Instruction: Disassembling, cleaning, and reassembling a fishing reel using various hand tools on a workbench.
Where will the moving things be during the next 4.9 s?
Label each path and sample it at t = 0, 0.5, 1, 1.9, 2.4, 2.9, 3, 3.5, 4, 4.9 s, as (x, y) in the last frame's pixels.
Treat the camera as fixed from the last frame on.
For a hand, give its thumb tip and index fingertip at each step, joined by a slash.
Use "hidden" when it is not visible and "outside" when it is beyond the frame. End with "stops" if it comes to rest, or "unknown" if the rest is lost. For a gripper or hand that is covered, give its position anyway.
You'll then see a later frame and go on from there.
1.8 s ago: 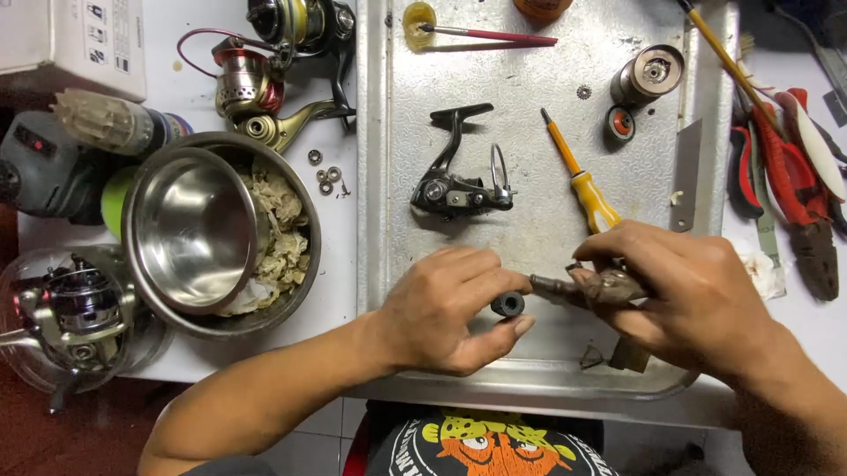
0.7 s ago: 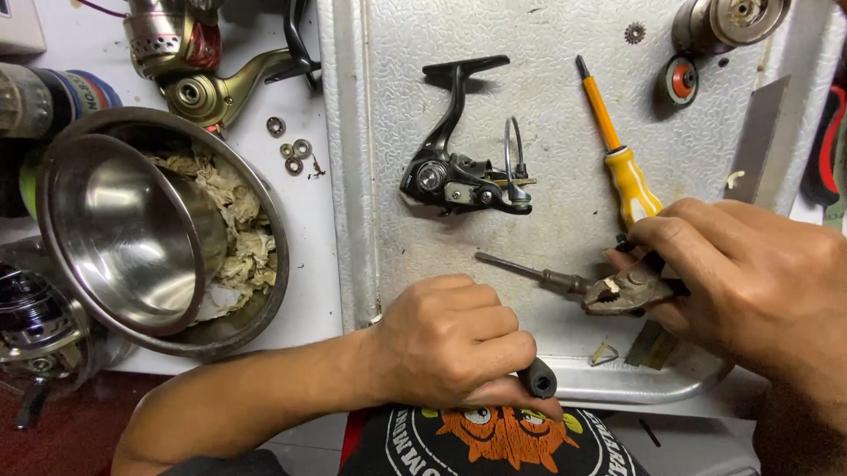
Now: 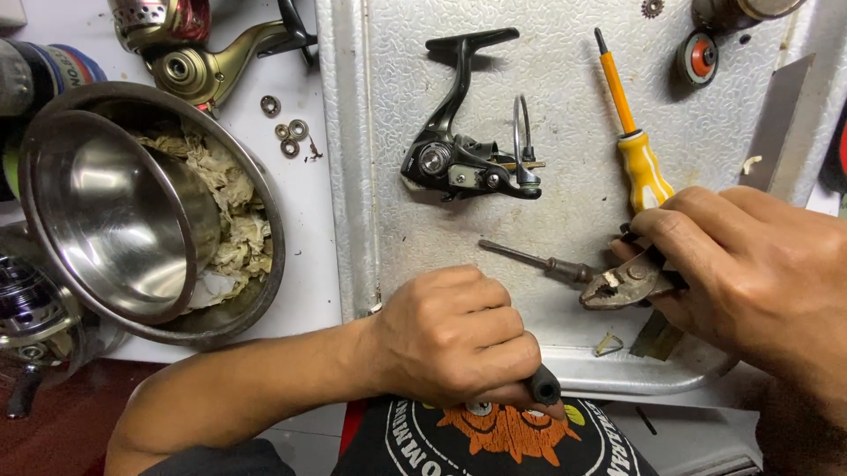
reel crank handle with black knob: (543, 386) (541, 395) (544, 387) (543, 372) (546, 383) (515, 308) (497, 273) (502, 326) (535, 324) (545, 282)
rusty slip-joint pliers: (643, 279) (640, 278) (636, 277) (631, 427) (628, 436) (635, 360) (644, 357) (655, 392) (632, 398) (638, 355)
left hand: (558, 414)/(501, 356) (545, 412)/(506, 356) (567, 421)/(491, 362) (558, 395)/(493, 351) (542, 399)/(492, 354) (551, 360)/(511, 328) (536, 313)/(552, 288) (486, 320)/(482, 287) (497, 377)/(505, 338) (512, 314)/(508, 281)
right hand: (613, 243)/(643, 227) (613, 242)/(635, 219) (616, 245)/(632, 218) (572, 375)/(566, 344) (585, 382)/(563, 356) (590, 321)/(581, 280) (589, 310)/(592, 278) (581, 357)/(550, 296) (565, 371)/(573, 352) (582, 336)/(600, 332)

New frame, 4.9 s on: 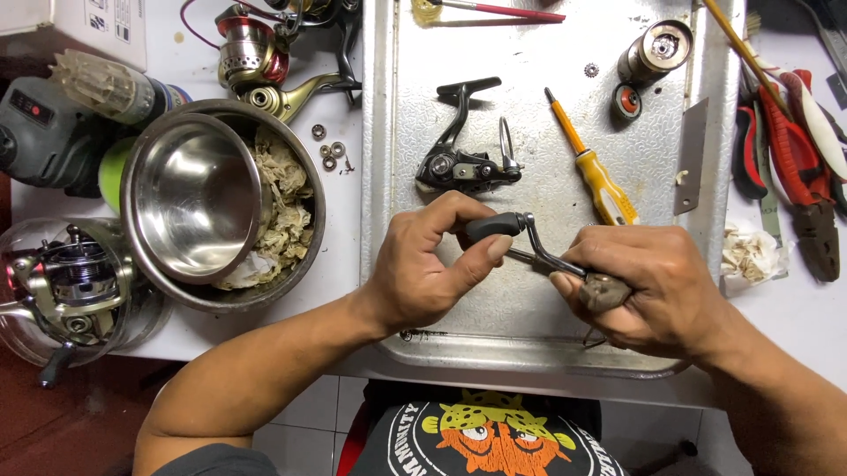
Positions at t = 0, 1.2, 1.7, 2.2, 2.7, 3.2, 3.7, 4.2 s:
reel crank handle with black knob: (527, 231) (543, 219) (538, 240) (534, 247) (534, 254) (526, 267) (487, 271) (470, 226)
rusty slip-joint pliers: (603, 291) (629, 272) (630, 279) (617, 294) (587, 325) (552, 334) (660, 260) (704, 148)
left hand: (502, 244)/(499, 230) (487, 252)/(501, 221) (514, 268)/(493, 249) (519, 273)/(475, 258) (520, 273)/(468, 267) (524, 269)/(468, 282) (497, 261)/(488, 257) (485, 241)/(489, 254)
right hand: (558, 276)/(574, 282) (573, 272)/(621, 287) (573, 301)/(627, 310) (564, 308)/(613, 314) (552, 309)/(587, 312) (555, 302)/(567, 301) (598, 276)/(602, 254) (679, 163)/(702, 146)

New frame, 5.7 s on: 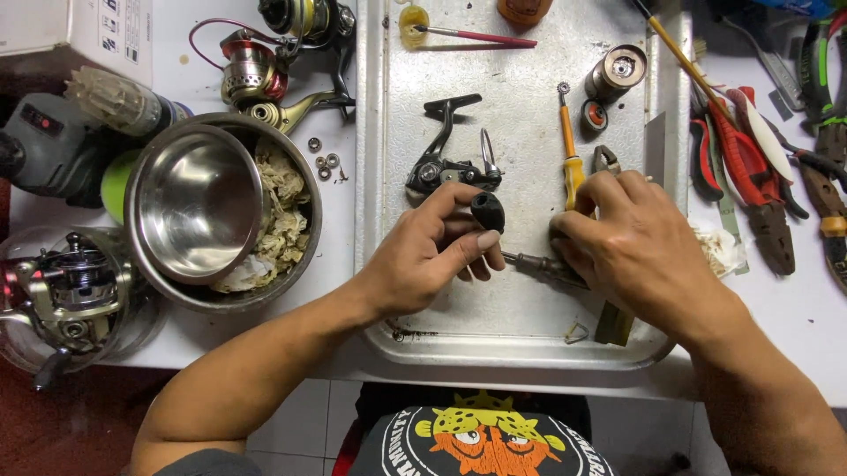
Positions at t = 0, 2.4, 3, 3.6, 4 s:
reel crank handle with black knob: (486, 218) hidden outside outside outside
rusty slip-joint pliers: (606, 169) (607, 204) stops
left hand: (493, 240)/(491, 220) (476, 222)/(477, 191) (473, 226)/(472, 212) (435, 196)/(444, 209) (481, 200)/(464, 141)

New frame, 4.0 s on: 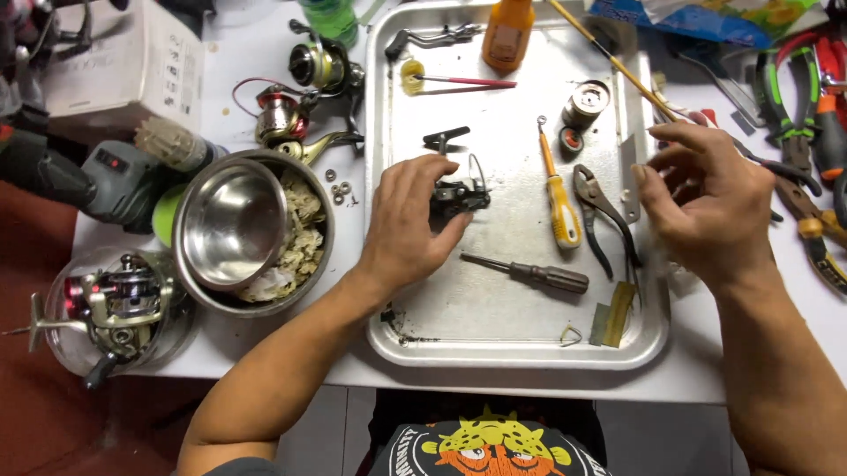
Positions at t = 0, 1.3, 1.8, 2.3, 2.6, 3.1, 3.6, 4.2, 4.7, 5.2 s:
black spinning reel body: (453, 193) (440, 188) (435, 188) (437, 191) (441, 194) (441, 196) (442, 195) (440, 193) (438, 194) (440, 201)
yellow-handled screwdriver: (556, 185) (603, 180) (553, 193) (540, 185) (538, 185) (536, 209) (530, 209) (629, 257) (617, 265) (605, 241)
left hand: (472, 216)/(454, 166) (459, 213)/(431, 164) (451, 213)/(435, 165) (455, 211)/(436, 167) (456, 215)/(440, 170) (456, 216)/(440, 173) (455, 216)/(441, 174) (459, 215)/(446, 175) (461, 216)/(446, 176) (464, 221)/(445, 179)
right hand: (638, 167)/(656, 131) (615, 219)/(615, 169) (563, 222)/(551, 175) (528, 182)/(540, 143) (525, 163)/(537, 138) (543, 161)/(537, 126) (544, 162)/(538, 121) (642, 217)/(638, 164) (605, 213)/(623, 180) (541, 300)/(545, 274)

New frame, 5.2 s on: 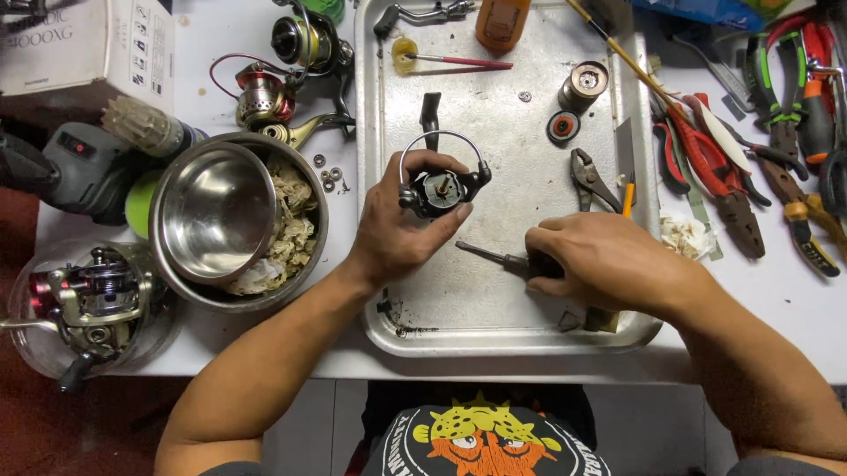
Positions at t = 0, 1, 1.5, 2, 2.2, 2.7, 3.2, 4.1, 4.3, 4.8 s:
black spinning reel body: (441, 188) (431, 181) (439, 187) (425, 181) (427, 182) (426, 181) (429, 184) (466, 215) (468, 222) (473, 226)
yellow-handled screwdriver: (627, 212) (627, 212) (613, 225) (462, 290) (473, 291) (514, 291) (529, 283) (551, 242) (552, 245) (549, 251)
left hand: (467, 208)/(448, 164) (459, 197)/(441, 160) (466, 209)/(447, 161) (452, 197)/(430, 159) (454, 197)/(434, 159) (456, 196)/(434, 159) (454, 201)/(441, 165) (486, 253)/(473, 163) (476, 257)/(474, 171) (478, 259)/(476, 175)
right hand: (541, 287)/(544, 261) (693, 166)/(714, 188) (623, 229)/(645, 234) (480, 297)/(480, 286) (493, 310)/(493, 291) (526, 316)/(530, 296) (543, 304)/(544, 291) (549, 262)/(541, 241) (554, 263)/(544, 246) (551, 267)/(543, 250)

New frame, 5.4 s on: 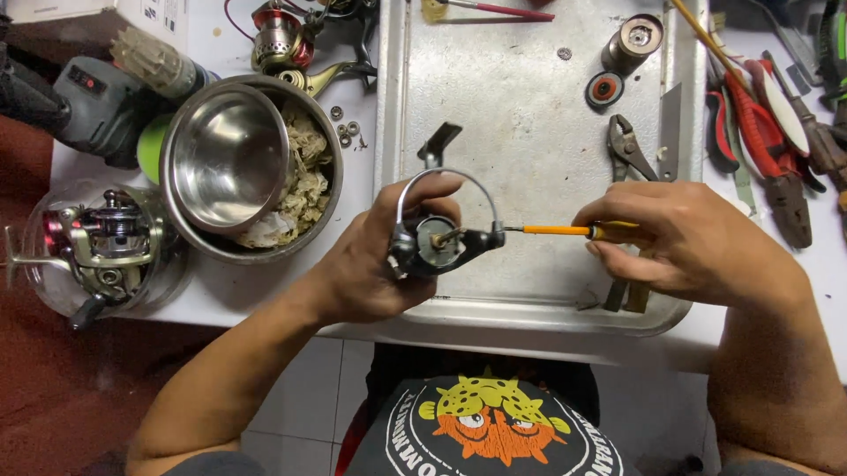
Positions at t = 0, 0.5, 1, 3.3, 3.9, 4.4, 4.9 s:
black spinning reel body: (438, 241) (432, 237) (430, 248) (470, 154) (484, 170) (485, 171) (485, 161)
yellow-handled screwdriver: (594, 231) (562, 257) (564, 254) (661, 232) stops
left hand: (431, 271)/(447, 180) (457, 276)/(440, 207) (433, 284)/(435, 209) (494, 189)/(476, 117) (517, 215)/(509, 150) (512, 212)/(508, 152) (514, 202)/(507, 145)
right hand: (589, 252)/(580, 234) (562, 274)/(545, 254) (564, 272)/(547, 252) unknown

